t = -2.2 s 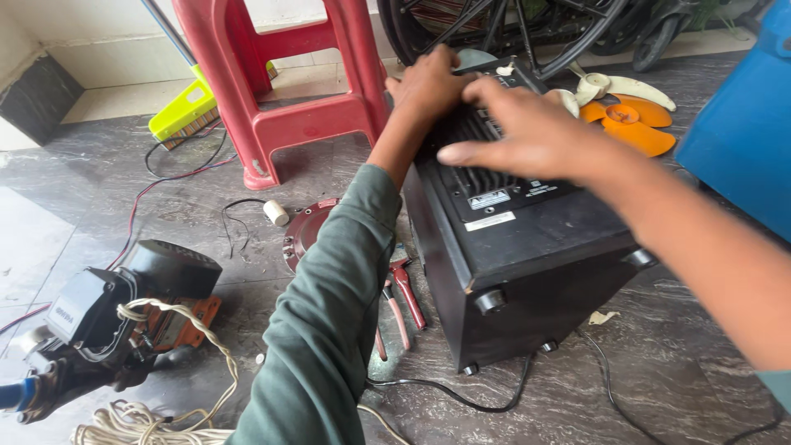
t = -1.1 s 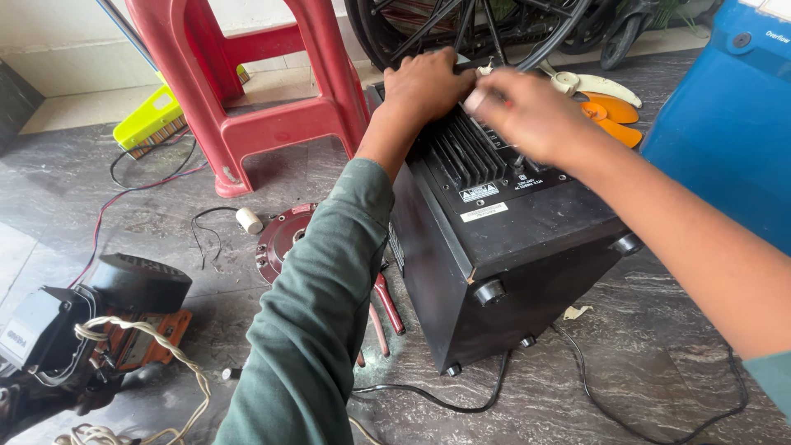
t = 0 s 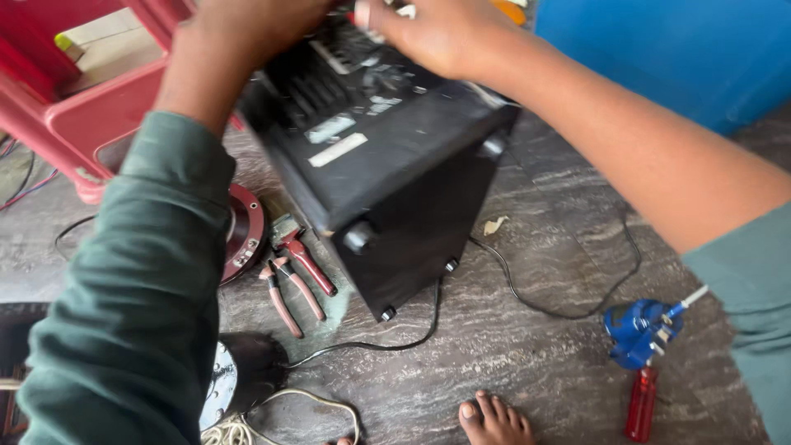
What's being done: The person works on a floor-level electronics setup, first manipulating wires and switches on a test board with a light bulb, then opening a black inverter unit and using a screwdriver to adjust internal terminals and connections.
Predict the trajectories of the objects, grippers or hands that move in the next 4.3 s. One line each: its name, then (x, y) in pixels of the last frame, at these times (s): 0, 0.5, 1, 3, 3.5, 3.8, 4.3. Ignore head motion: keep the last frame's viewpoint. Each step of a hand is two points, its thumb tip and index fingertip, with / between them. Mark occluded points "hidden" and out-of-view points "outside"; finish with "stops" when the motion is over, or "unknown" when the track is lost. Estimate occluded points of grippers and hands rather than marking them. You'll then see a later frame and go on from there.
black inverter unit: (383, 167) (371, 159) (386, 150) (377, 199) (396, 224) (389, 226) (351, 180)
right hand: (366, 21)/(374, 11) (400, 53)/(384, 27) (419, 40)/(396, 26) (638, 273)/(632, 251) (672, 294)/(674, 275) (575, 352)/(569, 334) (509, 342)/(519, 347)

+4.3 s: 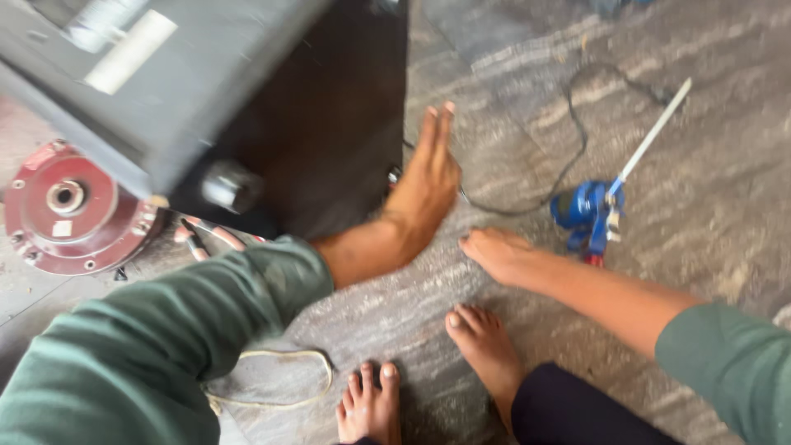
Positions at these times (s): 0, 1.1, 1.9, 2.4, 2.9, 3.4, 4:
black inverter unit: (222, 111) (222, 111) (245, 33) (253, 29) (254, 37) (253, 34) (248, 30)
left hand: (435, 198)/(428, 163) outside outside outside outside outside outside
right hand: (466, 244)/(476, 246) outside outside outside outside outside outside

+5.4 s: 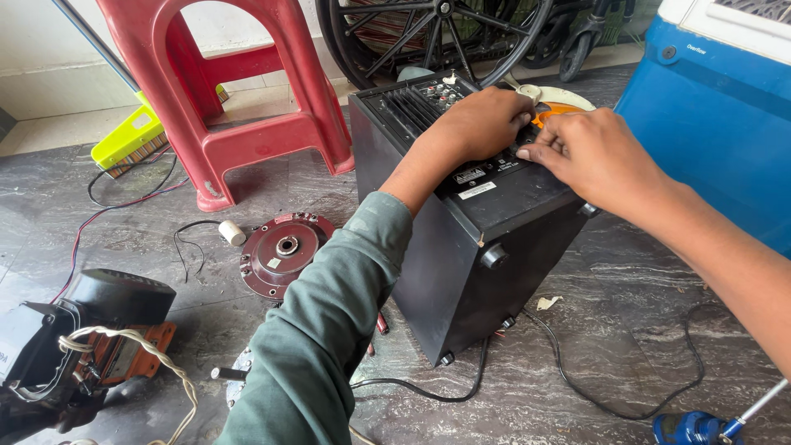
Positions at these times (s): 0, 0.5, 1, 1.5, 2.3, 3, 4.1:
black inverter unit: (470, 216) (475, 217) (474, 217) (451, 200) (419, 209) (406, 225) (406, 225)
left hand: (524, 117)/(525, 119) (526, 117)/(527, 119) (532, 118)/(532, 114) (639, 258)/(672, 193) (517, 328)/(551, 284) (530, 387)/(555, 369) (533, 354)/(538, 349)
right hand: (523, 157)/(543, 156) (533, 158)/(545, 154) (536, 156)/(549, 150) (588, 190)/(588, 174) (711, 323)/(720, 287) outside outside

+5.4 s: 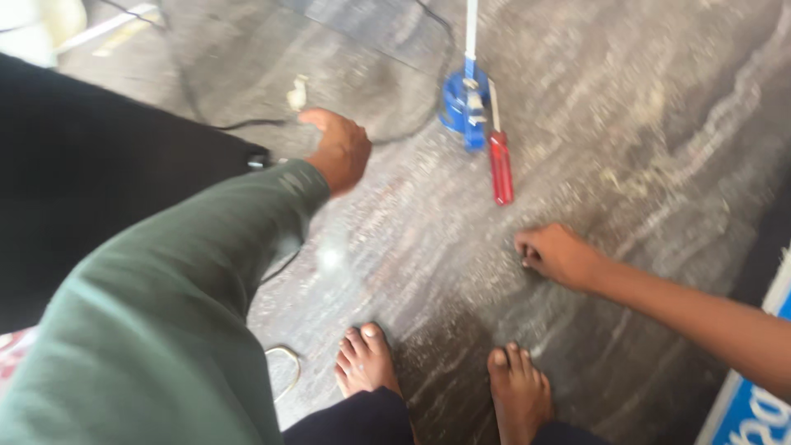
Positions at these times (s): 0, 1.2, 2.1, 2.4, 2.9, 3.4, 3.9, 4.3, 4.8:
black inverter unit: (87, 167) (87, 167) (87, 167) (87, 167) (98, 76) (54, 77) (69, 80) (61, 76) (61, 78)
small dark screw: (523, 256) (363, 103) outside outside outside outside outside outside outside
left hand: (342, 164)/(341, 147) (351, 130)/(356, 127) outside outside outside outside outside outside outside
right hand: (524, 262)/(526, 253) (398, 100)/(399, 94) unknown

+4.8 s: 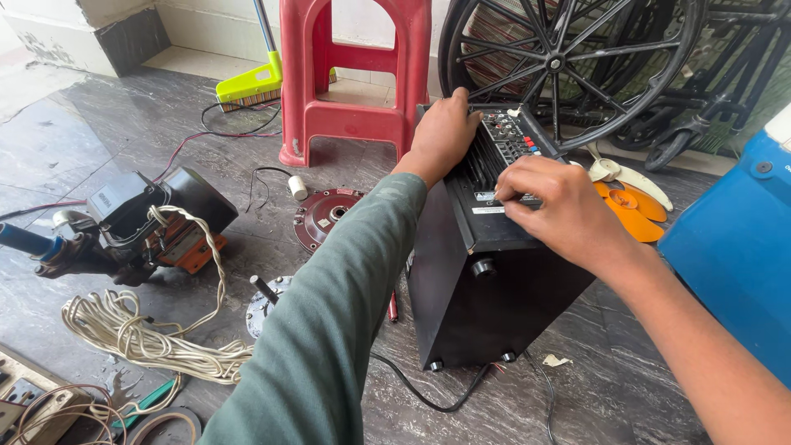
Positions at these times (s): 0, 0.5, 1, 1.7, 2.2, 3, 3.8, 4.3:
black inverter unit: (494, 241) (515, 242) (522, 242) (510, 246) (509, 252) (515, 250) (504, 234) (497, 233)
small dark screw: (497, 199) (518, 199) (515, 196) (503, 199) (507, 199) (511, 196) hidden hidden
left hand: (479, 114)/(462, 107) (495, 116)/(475, 107) (493, 113)/(477, 104) (491, 114)/(474, 106) (486, 114)/(468, 106) (491, 113)/(473, 104) (492, 103)/(497, 102) (507, 118)/(505, 107)
right hand: (506, 207)/(511, 194) (526, 200)/(528, 189) (525, 199)/(518, 186) (521, 201)/(503, 191) (517, 195)/(510, 186) (520, 195)/(515, 187) (556, 99)/(552, 97) (514, 111)/(520, 108)

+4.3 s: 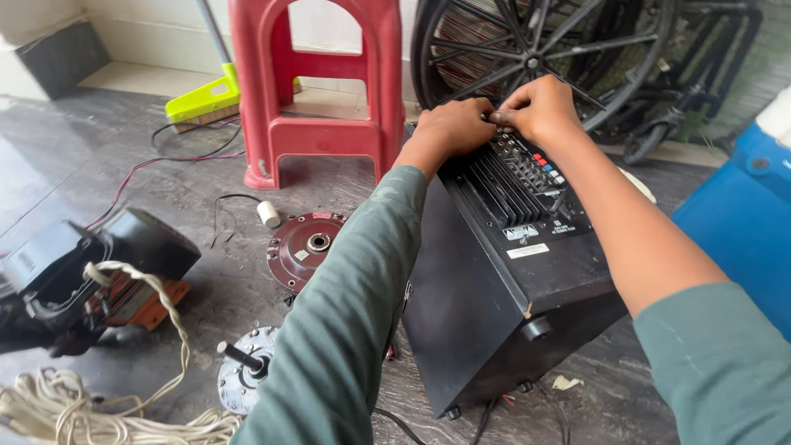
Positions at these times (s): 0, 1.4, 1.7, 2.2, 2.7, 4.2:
left hand: (494, 126)/(489, 114) (484, 128)/(484, 118) (478, 130)/(478, 122) (483, 126)/(467, 115) (484, 128)/(474, 109) (483, 127)/(463, 108)
right hand: (498, 117)/(504, 113) (497, 110)/(489, 99) (496, 114)/(481, 101) (487, 117)/(488, 110) (495, 117)/(492, 110) (481, 111)/(489, 109)

